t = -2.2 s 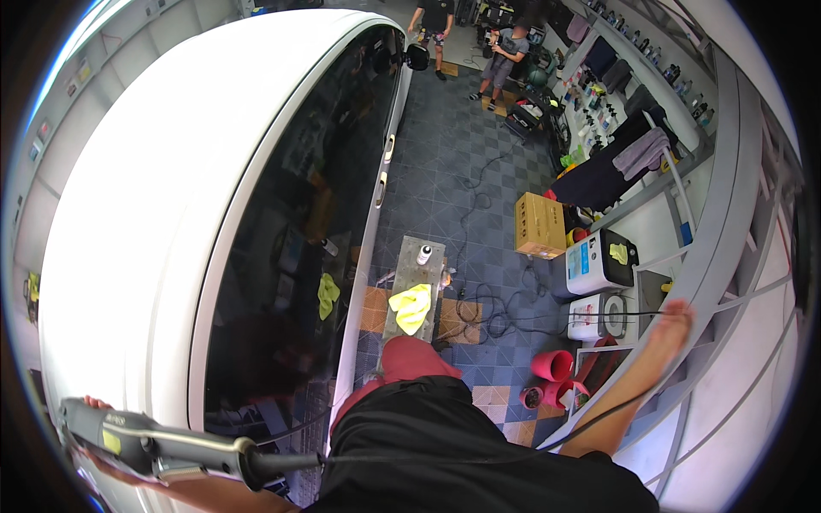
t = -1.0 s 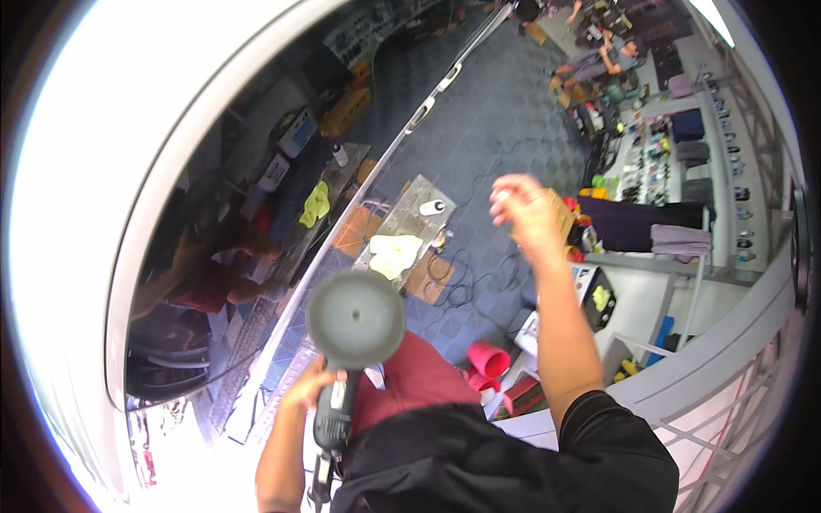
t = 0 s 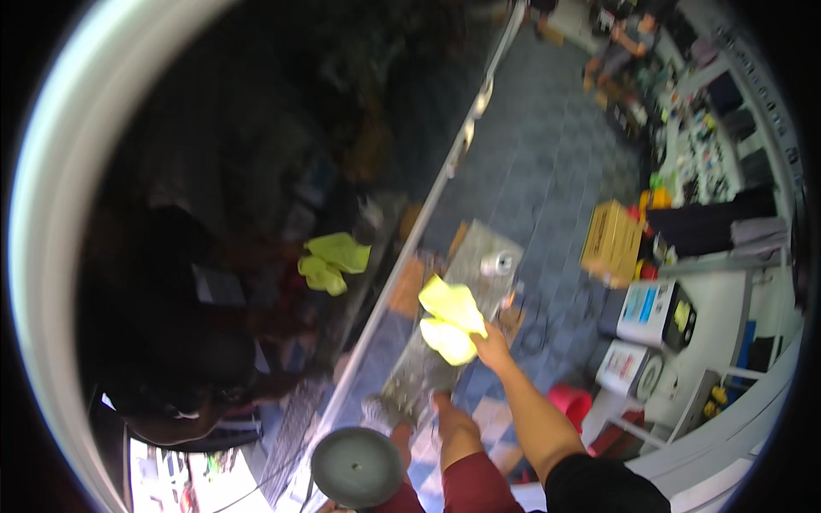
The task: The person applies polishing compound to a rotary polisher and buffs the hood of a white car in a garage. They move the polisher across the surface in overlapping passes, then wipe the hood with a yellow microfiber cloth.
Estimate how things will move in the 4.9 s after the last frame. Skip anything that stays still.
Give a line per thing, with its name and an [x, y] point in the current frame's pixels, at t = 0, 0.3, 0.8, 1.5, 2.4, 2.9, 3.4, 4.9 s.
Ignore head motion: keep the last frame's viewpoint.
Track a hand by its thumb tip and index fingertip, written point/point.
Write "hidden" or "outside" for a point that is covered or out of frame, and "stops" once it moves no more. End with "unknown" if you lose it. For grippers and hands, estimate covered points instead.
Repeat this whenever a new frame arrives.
black rotary polisher: [357, 475] [370, 477] [392, 509] outside [383, 459] [398, 427] [431, 487] outside
yellow microfiber cloth: [450, 319] [591, 164] hidden hidden hidden hidden hidden hidden
left hand: [364, 499]/[362, 481] [364, 504]/[363, 470] outside/[386, 481] outside [381, 475]/[379, 465] [407, 458]/[398, 442] [444, 502]/[439, 430] outside/[438, 459]
right hand: [472, 334]/[475, 325] [618, 223]/[612, 199] unknown

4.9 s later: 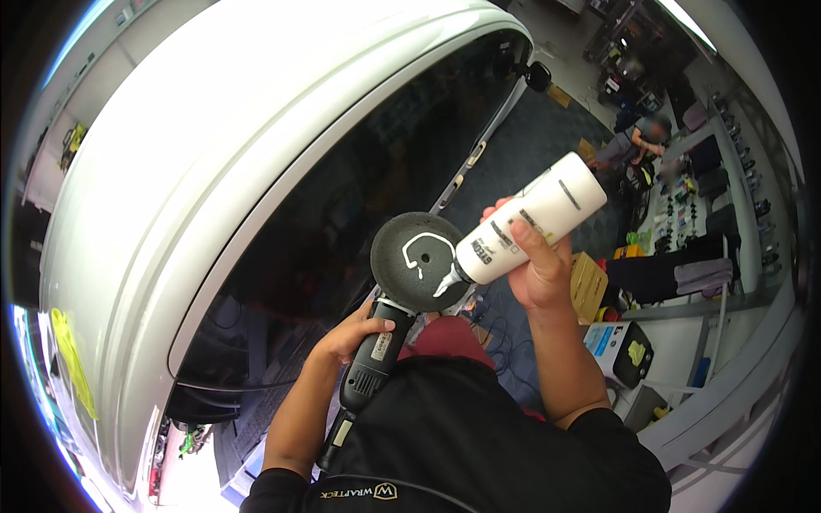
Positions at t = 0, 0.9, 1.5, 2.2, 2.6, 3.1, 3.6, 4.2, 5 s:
black rotary polisher: [382, 336] [368, 368] [376, 349] [329, 67] [277, 34] [215, 22] [116, 114] [238, 50] [169, 173]
white polishing compound bottle: [529, 221] [460, 296] [454, 273] stops
left hand: [392, 327]/[397, 304] [367, 372]/[368, 374] [370, 356]/[371, 352] [298, 52]/[348, 46] [225, 206]/[203, 206] [229, 220]/[213, 228] [240, 211]/[223, 218] [231, 213]/[211, 216] [129, 211]/[115, 220]
right hand: [519, 215]/[520, 186] [452, 305]/[453, 310] [458, 304]/[462, 308] [408, 211]/[395, 203] [329, 77]/[337, 74] [249, 34]/[256, 33] [143, 123]/[152, 119] [301, 60]/[310, 52] [255, 187]/[263, 165]

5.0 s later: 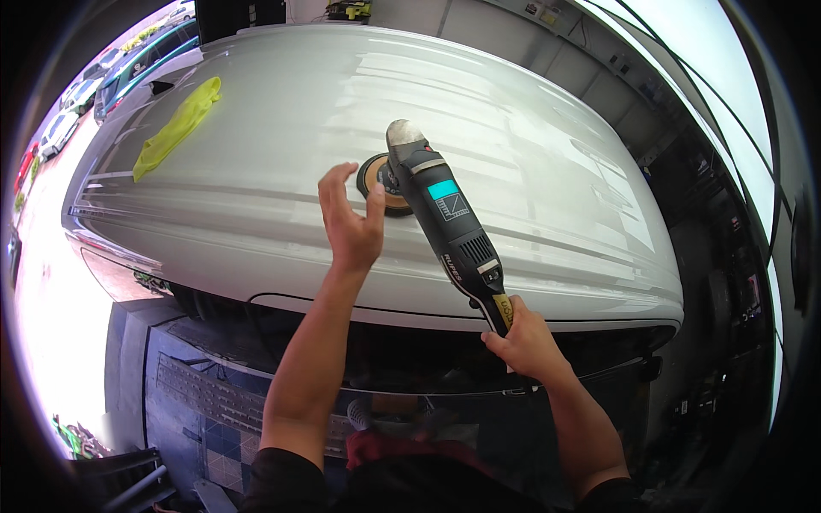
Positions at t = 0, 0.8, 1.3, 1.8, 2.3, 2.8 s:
black rotary polisher: [443, 212] [447, 188] [438, 173] [370, 164] [398, 169] [493, 199]
left hand: [383, 186]/[359, 165] [400, 120]/[390, 111] [390, 104]/[381, 95] [318, 94]/[317, 92] [434, 220]/[432, 179] [346, 244]/[326, 217]
right hand: [489, 334]/[506, 320] [494, 265]/[506, 236] [481, 253]/[497, 224] [453, 269]/[450, 211] [463, 280]/[464, 222] [541, 311]/[551, 255]

